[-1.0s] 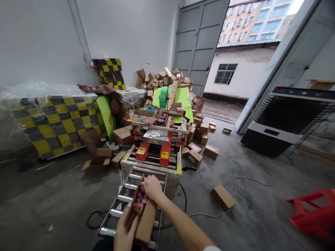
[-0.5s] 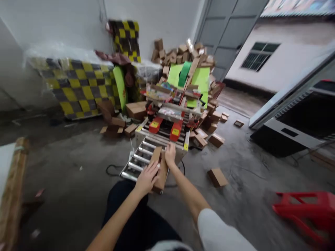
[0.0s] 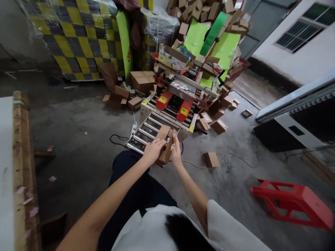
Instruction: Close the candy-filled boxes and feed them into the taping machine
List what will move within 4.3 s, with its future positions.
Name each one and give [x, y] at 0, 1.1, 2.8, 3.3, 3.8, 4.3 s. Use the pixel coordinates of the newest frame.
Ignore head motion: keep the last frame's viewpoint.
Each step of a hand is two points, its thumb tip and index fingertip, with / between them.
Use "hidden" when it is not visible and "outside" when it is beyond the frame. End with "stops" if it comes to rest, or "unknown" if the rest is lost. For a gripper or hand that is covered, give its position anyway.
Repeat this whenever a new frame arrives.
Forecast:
candy-filled cardboard box: hidden hidden hidden hidden outside [166, 144]
left hand: [163, 147]/[166, 143] [164, 133]/[166, 128] outside unknown
right hand: [173, 145]/[175, 136] [158, 158]/[164, 137] outside outside [74, 182]/[77, 172] [183, 133]/[179, 132]

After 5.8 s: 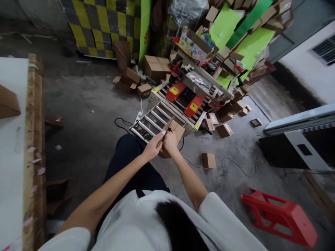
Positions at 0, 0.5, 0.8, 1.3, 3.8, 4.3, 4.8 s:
candy-filled cardboard box: [172, 137] [170, 140] [168, 136] [171, 123] hidden hidden hidden
candy-filled cardboard box: hidden hidden hidden hidden hidden outside [172, 135]
left hand: [162, 142]/[166, 133] [167, 154]/[170, 143] [156, 141]/[159, 136] [167, 128]/[170, 123] unknown
right hand: [163, 138]/[161, 137] [180, 136]/[182, 129] [158, 152]/[167, 135] [165, 139]/[177, 127] outside [57, 178]/[73, 165] [184, 130]/[186, 125]

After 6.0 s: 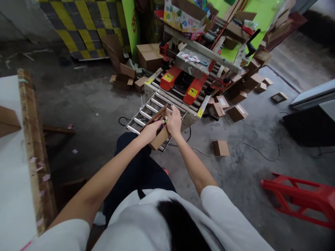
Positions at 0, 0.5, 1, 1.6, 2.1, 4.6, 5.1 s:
candy-filled cardboard box: [159, 128] [158, 128] [160, 132] [161, 128] [175, 95] hidden hidden
candy-filled cardboard box: outside outside outside outside outside [105, 118] [153, 123]
left hand: [159, 129]/[165, 124] [160, 127]/[164, 123] [159, 124]/[159, 117] [156, 125]/[157, 118] [97, 139]/[99, 135] unknown
right hand: [169, 116]/[170, 107] [167, 116]/[169, 114] [173, 116]/[174, 110] [146, 144]/[157, 124] [164, 89]/[170, 83] [143, 106]/[146, 98] [167, 111]/[168, 111]

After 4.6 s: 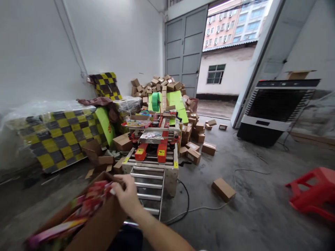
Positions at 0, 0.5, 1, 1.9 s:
candy-filled cardboard box: [84, 220] [139, 196] [137, 199] [142, 197]
right hand: [122, 182]/[123, 175] [145, 176]/[147, 177] [139, 185]/[142, 184] [149, 178]/[146, 174]

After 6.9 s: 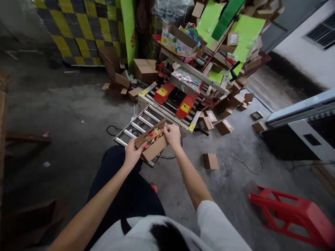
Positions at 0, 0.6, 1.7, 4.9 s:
candy-filled cardboard box: hidden hidden outside [154, 146]
left hand: [145, 143]/[140, 142] [153, 140]/[144, 143] [147, 150]/[154, 147] unknown
right hand: [164, 129]/[166, 133] [166, 129]/[169, 122] [160, 139]/[165, 129] [165, 129]/[162, 133]

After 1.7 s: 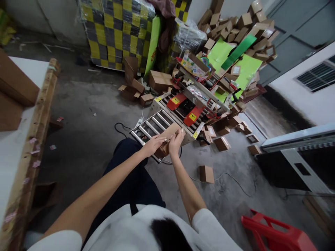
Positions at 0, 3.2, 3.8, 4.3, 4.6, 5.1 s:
candy-filled cardboard box: [9, 112] [171, 138] [168, 136] [172, 138] [173, 141] [169, 143]
right hand: [172, 137]/[177, 130] [178, 129]/[174, 133] [175, 130]/[172, 130] [172, 128]/[173, 127] [182, 128]/[180, 126] [175, 137]/[180, 134]

